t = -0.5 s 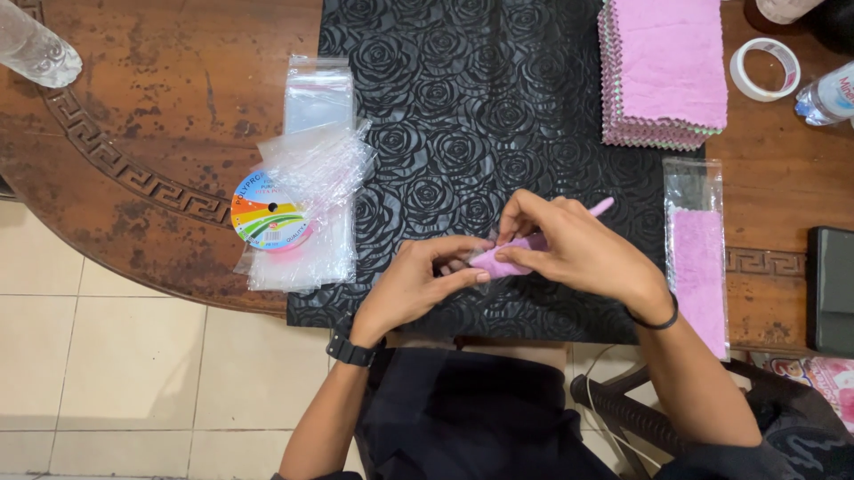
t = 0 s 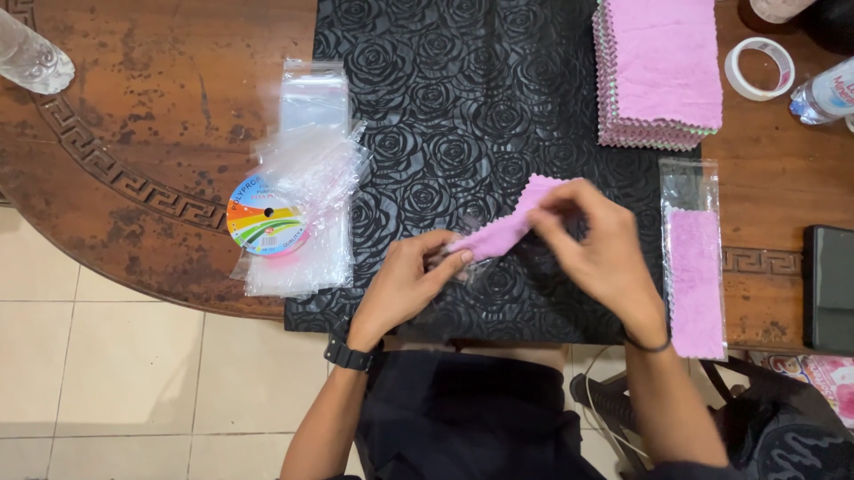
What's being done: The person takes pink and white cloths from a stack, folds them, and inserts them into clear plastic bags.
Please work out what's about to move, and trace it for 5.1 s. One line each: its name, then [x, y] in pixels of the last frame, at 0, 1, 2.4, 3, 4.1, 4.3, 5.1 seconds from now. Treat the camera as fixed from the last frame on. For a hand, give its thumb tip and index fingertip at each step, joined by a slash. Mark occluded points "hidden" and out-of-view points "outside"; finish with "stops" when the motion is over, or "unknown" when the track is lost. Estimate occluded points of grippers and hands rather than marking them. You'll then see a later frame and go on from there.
folded pink cloth with zigzag edges: [507, 227] [536, 191] [519, 221] [504, 241] [459, 285] [469, 277] [619, 175]
clear plastic bag: [451, 280] [451, 281] [447, 287] [449, 287] [456, 285] [468, 277] [623, 168]
left hand: [469, 255]/[470, 244] [475, 253]/[477, 227] [479, 272]/[475, 240] [483, 267]/[483, 241] [487, 263]/[488, 228] [499, 260]/[499, 218] [530, 248]/[512, 177]
right hand: [531, 216]/[537, 205] [527, 223]/[573, 162] [521, 216]/[555, 184] [514, 223]/[549, 190] [504, 238]/[503, 228] [529, 219]/[522, 214] [744, 147]/[703, 152]

